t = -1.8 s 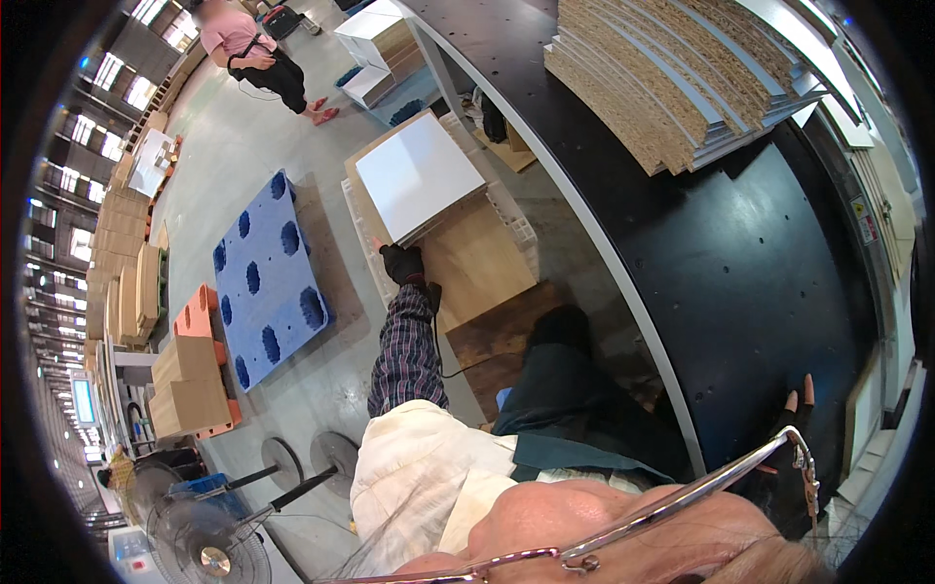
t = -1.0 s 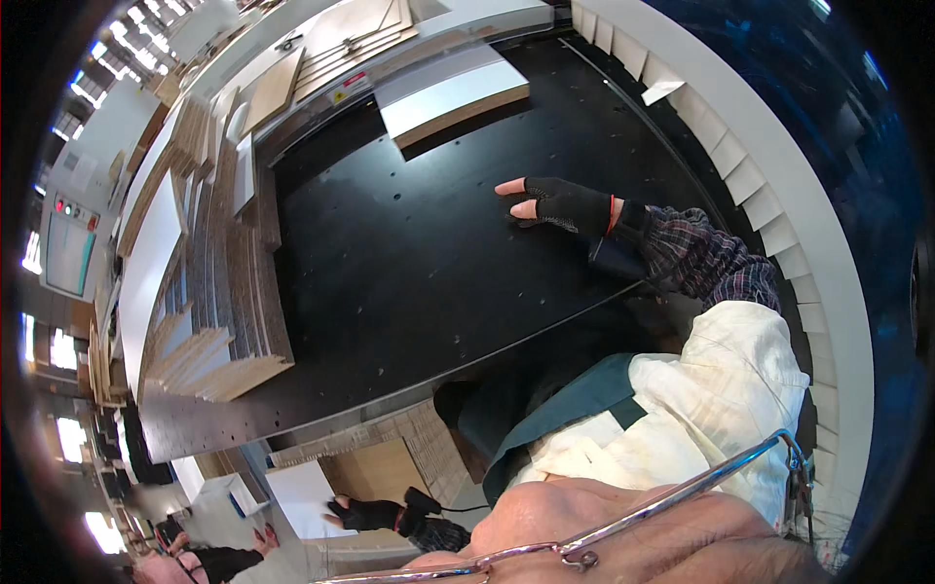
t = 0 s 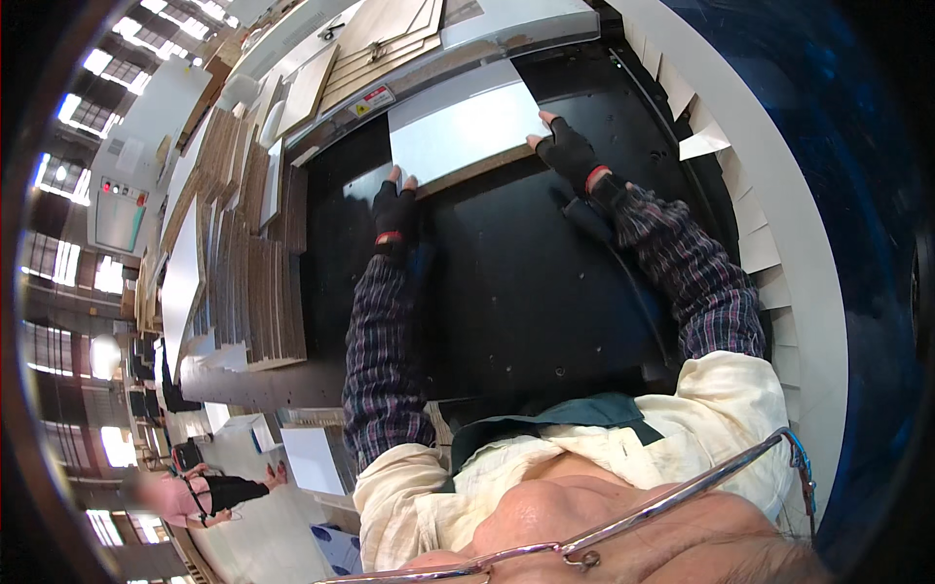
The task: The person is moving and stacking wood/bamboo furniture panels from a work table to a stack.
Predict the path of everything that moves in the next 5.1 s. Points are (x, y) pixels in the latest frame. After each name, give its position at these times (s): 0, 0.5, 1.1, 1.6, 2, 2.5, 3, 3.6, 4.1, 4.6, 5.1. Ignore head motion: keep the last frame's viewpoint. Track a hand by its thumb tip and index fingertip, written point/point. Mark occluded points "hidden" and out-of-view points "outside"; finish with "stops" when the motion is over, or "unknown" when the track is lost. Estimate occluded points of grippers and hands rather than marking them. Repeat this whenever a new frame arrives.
small bundle of white laminated panels: (466, 137) (397, 346) (357, 388) (351, 331) (278, 352) (369, 442) (433, 500) (363, 534) (290, 507) (291, 512) (297, 505)
left hand: (412, 178)/(395, 169) (391, 413)/(371, 400) (387, 438)/(365, 424) (304, 389)/(314, 362) (294, 389)/(320, 362) (348, 464)/(364, 434) (415, 539)/(428, 513) (402, 546)/(397, 527) (310, 533)/(312, 520) (312, 545)/(319, 534) (324, 556)/(328, 531)
right hand: (528, 138)/(543, 114) (498, 333)/(487, 287) (451, 352)/(425, 303) (420, 344)/(420, 296) (346, 446)/(332, 369) (405, 485)/(390, 429) (439, 483)/(435, 471) (394, 504)/(392, 495) (311, 463)/(291, 422) (302, 469)/(289, 435) (292, 416)/(301, 412)

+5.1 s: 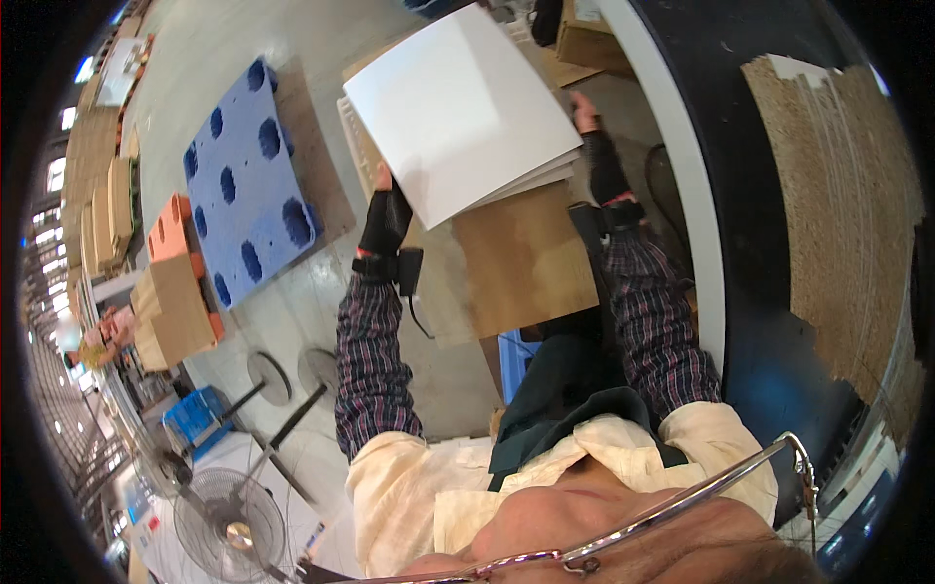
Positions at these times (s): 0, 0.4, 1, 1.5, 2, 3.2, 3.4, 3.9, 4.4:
left hand: (385, 159)/(411, 146) (375, 161)/(410, 161) (385, 144)/(381, 119) (384, 162)/(392, 154) (352, 20)/(349, 1) (387, 184)/(419, 178) (399, 172)/(433, 175) (405, 159)/(439, 160) (448, 228)/(427, 201)
right hand: (589, 114)/(575, 109) (549, 127)/(536, 110) (530, 115)/(532, 86) (536, 133)/(532, 109) (551, 208)/(529, 234) (568, 142)/(566, 125) (566, 145)/(568, 124) (563, 112)/(553, 104) (566, 117)/(550, 110)

